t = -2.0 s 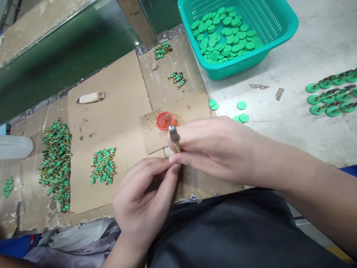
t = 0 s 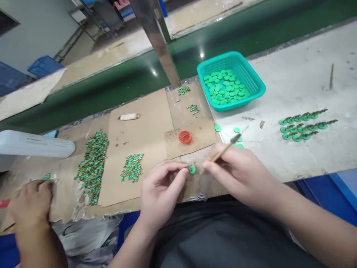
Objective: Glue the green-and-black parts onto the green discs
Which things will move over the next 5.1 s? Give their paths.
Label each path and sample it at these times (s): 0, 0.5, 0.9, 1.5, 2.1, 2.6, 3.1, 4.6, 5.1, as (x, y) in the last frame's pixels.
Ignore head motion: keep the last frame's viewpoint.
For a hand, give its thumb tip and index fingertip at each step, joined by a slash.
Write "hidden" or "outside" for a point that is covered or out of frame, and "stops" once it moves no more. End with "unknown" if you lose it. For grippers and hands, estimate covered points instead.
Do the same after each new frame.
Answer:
wooden needle-tipped glue applicator: (227, 147) (224, 175) (223, 177) outside (349, 217) (247, 144) (243, 148) (216, 135) (201, 136)
green disc: (192, 170) (161, 214) (173, 200) hidden hidden hidden hidden hidden hidden
green-and-black figurine part: (189, 168) (158, 200) (166, 192) hidden hidden hidden hidden hidden hidden
left hand: (185, 169)/(187, 171) (150, 196)/(160, 194) (161, 188)/(165, 186) (343, 123)/(340, 129) (310, 239)/(292, 241) (213, 202)/(217, 197) (168, 195)/(173, 196) (186, 183)/(192, 176) (186, 182)/(192, 176)
right hand: (203, 164)/(206, 174) (207, 182)/(210, 194) (210, 189)/(211, 194) (332, 224)/(327, 233) (323, 223)/(314, 234) (245, 142)/(242, 144) (233, 145)/(234, 151) (192, 138)/(189, 139) (183, 137)/(184, 145)

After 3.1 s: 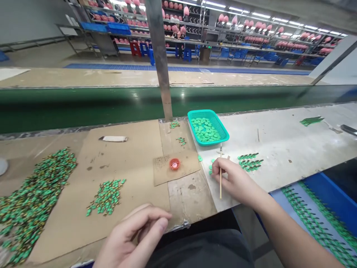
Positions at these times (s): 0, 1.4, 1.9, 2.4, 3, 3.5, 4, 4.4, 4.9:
wooden needle-tipped glue applicator: (221, 175) (206, 163) (195, 163) (201, 174) (207, 188) (202, 208) (199, 207) (198, 207) (200, 181)
left hand: (164, 218)/(164, 223) (174, 210)/(180, 202) (172, 211)/(179, 204) (174, 214)/(180, 203) (173, 215)/(180, 204) (174, 210)/(181, 201) (174, 214)/(181, 201) stops
right hand: (214, 173)/(215, 177) (186, 165)/(185, 165) (177, 164)/(178, 171) unknown

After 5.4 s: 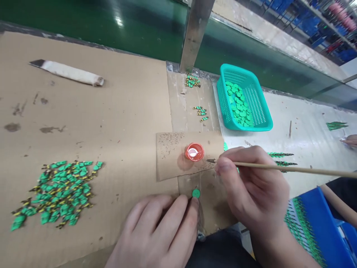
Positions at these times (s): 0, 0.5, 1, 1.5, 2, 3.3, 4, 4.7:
wooden needle-tipped glue applicator: (282, 168) (268, 155) (278, 195) (245, 232) (243, 230) (243, 230) (250, 229) (215, 224)
green disc: (196, 194) (196, 194) (197, 193) (197, 193) (197, 194) (197, 193) (197, 193) (195, 201)
right hand: (219, 165)/(221, 170) (207, 152)/(210, 166) (217, 176)/(216, 182) (214, 209)/(208, 213) (213, 210)/(207, 213) (211, 209)/(206, 213) (217, 208)/(212, 211) (207, 207)/(196, 212)

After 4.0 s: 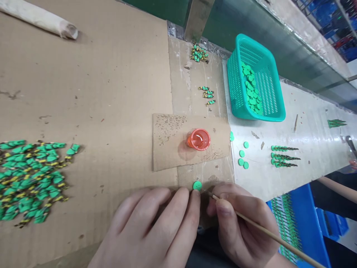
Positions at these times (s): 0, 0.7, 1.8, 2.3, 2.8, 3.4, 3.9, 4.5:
wooden needle-tipped glue applicator: (265, 232) (218, 221) hidden hidden (259, 265) (292, 193) (275, 180) (273, 186)
green disc: (197, 185) (196, 195) hidden hidden (211, 188) stops
green-and-black figurine part: hidden hidden hidden hidden (184, 244) (207, 189) (202, 184) (207, 187)
left hand: (185, 219)/(197, 202) (195, 233)/(200, 218) unknown
right hand: (222, 204)/(219, 209) (210, 202)/(198, 208) unknown

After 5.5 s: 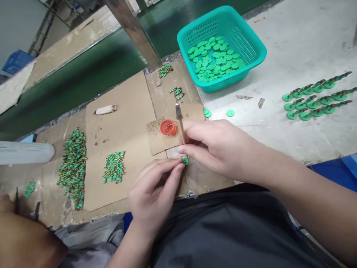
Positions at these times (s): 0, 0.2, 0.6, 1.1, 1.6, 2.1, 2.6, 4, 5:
wooden needle-tipped glue applicator: (181, 125) (175, 129) (168, 135) (161, 141) (174, 140) (175, 142) (182, 147) (186, 142) (235, 148)
green disc: (186, 160) (186, 160) hidden hidden hidden hidden hidden (185, 165) (180, 183)
green-and-black figurine part: (183, 161) (182, 161) hidden hidden hidden hidden hidden hidden (171, 181)
left hand: (179, 166)/(183, 164) (177, 167)/(182, 164) (177, 168)/(182, 166) (177, 167)/(182, 165) (177, 167)/(182, 165) (177, 167)/(182, 165) (178, 166)/(183, 165) (179, 169)/(185, 168) (168, 178)/(170, 179)
right hand: (180, 145)/(188, 154) (181, 148)/(186, 157) (177, 152)/(182, 160) (178, 155)/(175, 162) (180, 153)/(181, 163) (180, 156)/(179, 165) (183, 158)/(183, 169) (183, 157)/(185, 166) (207, 167)/(208, 174)

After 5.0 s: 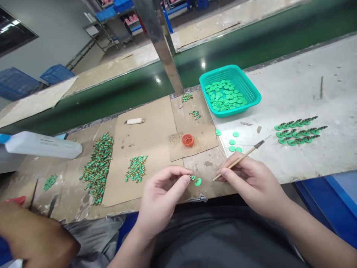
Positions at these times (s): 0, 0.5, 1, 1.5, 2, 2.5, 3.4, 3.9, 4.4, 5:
wooden needle-tipped glue applicator: (241, 158) (240, 161) (240, 161) (240, 163) (239, 162) (238, 159) (239, 162) (228, 162) (217, 156) (244, 158)
green disc: (198, 182) (187, 209) (186, 209) (185, 206) (200, 177) (201, 178) stops
green-and-black figurine part: (193, 178) (182, 199) (182, 200) (182, 200) (198, 176) (199, 176) (201, 176) hidden hidden (201, 177)
left hand: (192, 175)/(192, 176) (183, 193)/(185, 194) (185, 196)/(180, 198) (185, 190)/(181, 196) (197, 176)/(201, 177) (197, 176)/(201, 177) (198, 177)/(201, 179) (201, 179)/(204, 180) (201, 179)/(204, 179) (200, 178)/(199, 178)
right hand: (220, 169)/(220, 176) (220, 170)/(221, 177) (220, 171)/(222, 178) (220, 171)/(223, 177) (218, 170)/(226, 175) (216, 169)/(222, 173) (215, 171)/(217, 175) (204, 175)/(206, 179) (202, 173)/(205, 181) (220, 168)/(222, 172)

